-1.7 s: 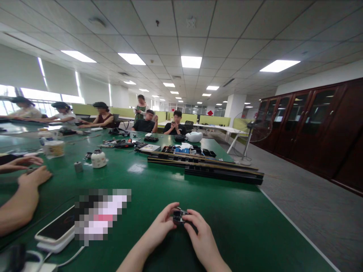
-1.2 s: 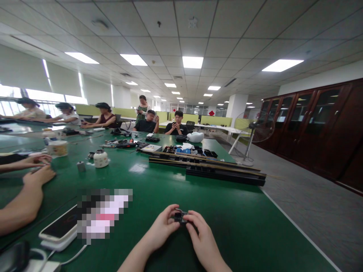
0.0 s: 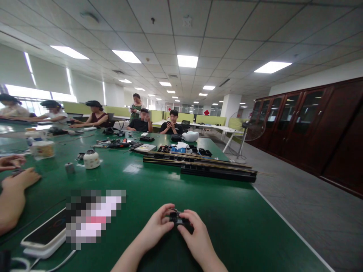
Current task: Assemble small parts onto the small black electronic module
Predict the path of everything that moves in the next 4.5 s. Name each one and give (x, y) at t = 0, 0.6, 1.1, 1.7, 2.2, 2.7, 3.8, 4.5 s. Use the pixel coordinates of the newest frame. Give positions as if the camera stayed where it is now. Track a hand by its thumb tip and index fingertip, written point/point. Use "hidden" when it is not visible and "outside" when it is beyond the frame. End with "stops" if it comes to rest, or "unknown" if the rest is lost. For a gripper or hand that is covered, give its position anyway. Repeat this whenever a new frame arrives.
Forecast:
left hand: (175, 225)/(175, 207) (172, 230)/(175, 209) (171, 229)/(175, 211) (170, 228)/(175, 211) (172, 227)/(175, 209) (170, 226)/(174, 208) (170, 227)/(175, 210) (167, 228)/(172, 212)
right hand: (182, 226)/(178, 217) (182, 228)/(178, 219) (182, 227)/(178, 220) (182, 227)/(179, 220) (182, 227)/(179, 221) (181, 226)/(179, 221) (181, 226)/(178, 221) (190, 216)/(189, 210)

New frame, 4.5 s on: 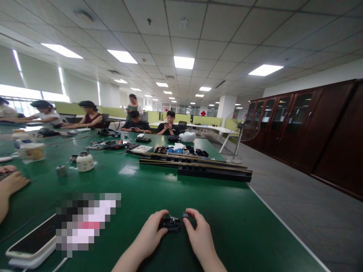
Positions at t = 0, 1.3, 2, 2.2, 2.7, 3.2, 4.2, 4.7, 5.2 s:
small black electronic module: (171, 224) (171, 224) (169, 225) (169, 226) (169, 224) (171, 222) (174, 220) (174, 220) (175, 217)
small gray plastic part: (186, 215) (200, 209) hidden hidden hidden hidden hidden hidden hidden
left hand: (163, 231)/(169, 214) (163, 231)/(170, 216) (164, 232)/(171, 218) (164, 232)/(171, 217) (166, 231)/(171, 215) (170, 229)/(171, 214) (173, 225)/(172, 209) (174, 224)/(172, 211) (167, 210)/(169, 202)
right hand: (187, 218)/(185, 211) (199, 212)/(199, 205) (175, 230)/(170, 223) (175, 232)/(171, 226) (176, 233)/(171, 224) (178, 227)/(172, 220) (179, 229)/(177, 214) (177, 231)/(175, 213) (179, 225)/(179, 210)

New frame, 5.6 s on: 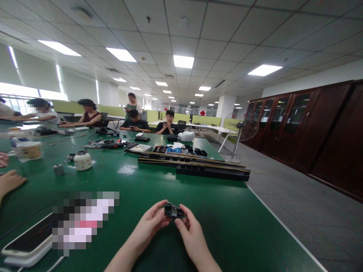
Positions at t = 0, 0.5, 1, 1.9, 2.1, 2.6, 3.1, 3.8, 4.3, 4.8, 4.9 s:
left hand: (165, 209)/(168, 201) (168, 214)/(168, 200) (168, 218)/(169, 202) (170, 224)/(169, 204) (170, 222)/(170, 205) (170, 221)/(170, 203) (170, 221)/(170, 205) (170, 223)/(170, 206) (169, 220)/(170, 205) stops
right hand: (177, 219)/(179, 206) (177, 222)/(178, 205) (176, 224)/(172, 216) (175, 225)/(172, 217) (175, 224)/(172, 217) (175, 224)/(173, 217) (175, 225)/(173, 217) (176, 224)/(174, 218) (177, 224)/(173, 218) (179, 220)/(177, 214) (182, 217)/(181, 211)

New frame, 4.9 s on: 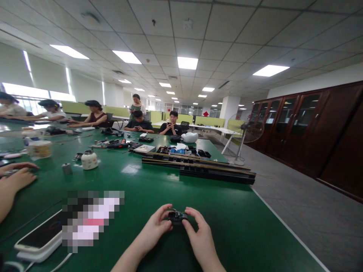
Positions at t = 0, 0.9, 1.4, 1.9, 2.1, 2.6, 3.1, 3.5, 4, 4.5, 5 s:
small black electronic module: (176, 217) (174, 217) (175, 217) (176, 218) (176, 219) (175, 221) (176, 225) (175, 225) (176, 222) (177, 220) (178, 217)
small gray plastic part: hidden (210, 205) (199, 210) hidden hidden hidden hidden hidden hidden hidden hidden
left hand: (174, 221)/(173, 206) (171, 220)/(170, 205) (172, 220)/(171, 205) (174, 222)/(174, 206) (175, 223)/(174, 207) (175, 225)/(176, 209) (174, 229)/(174, 212) (174, 227)/(173, 212) (171, 229)/(172, 209) (168, 228)/(172, 210) (168, 224)/(172, 207)
right hand: (186, 220)/(185, 213) (209, 208)/(210, 201) (199, 213)/(199, 207) (183, 223)/(180, 215) (181, 225)/(178, 218) (181, 229)/(176, 221) (181, 234)/(176, 226) (181, 235)/(175, 223) (183, 231)/(179, 215) (184, 230)/(182, 212) (185, 227)/(182, 211)

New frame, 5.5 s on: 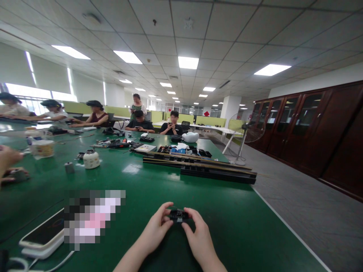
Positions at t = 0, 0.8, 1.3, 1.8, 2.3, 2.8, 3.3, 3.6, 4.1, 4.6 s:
small black electronic module: (179, 216) (176, 216) (175, 218) (173, 223) (173, 223) (174, 223) (174, 223) (175, 223) (172, 224) (172, 223)
left hand: (170, 222)/(173, 205) (171, 225)/(174, 210) (170, 227)/(176, 211) (166, 230)/(175, 215) (166, 231)/(174, 213) (165, 231)/(174, 216) stops
right hand: (187, 223)/(183, 210) (186, 222)/(179, 215) (185, 224)/(179, 216) (180, 232)/(176, 220) (180, 231)/(175, 224) (185, 221)/(182, 214) (204, 209)/(204, 202) (204, 209)/(204, 204) (180, 225)/(176, 219) (180, 229)/(174, 222)

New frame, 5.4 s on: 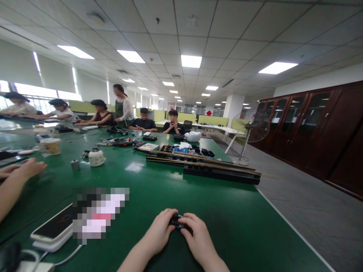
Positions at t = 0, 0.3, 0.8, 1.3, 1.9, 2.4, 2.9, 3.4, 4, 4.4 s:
small black electronic module: (176, 221) (178, 216) (181, 215) (182, 211) (182, 211) (178, 214) stops
left hand: (171, 228)/(179, 214) (175, 226)/(180, 207) (179, 217)/(180, 207) (176, 211)/(176, 198) (173, 206)/(174, 199) (170, 204)/(188, 210) (172, 203)/(186, 209) stops
right hand: (185, 230)/(178, 222) (185, 225)/(178, 221) (187, 224)/(184, 212) (187, 221)/(189, 206) (189, 219)/(191, 203) (186, 223)/(188, 204) (186, 225)/(186, 207) (186, 225)/(185, 207) stops

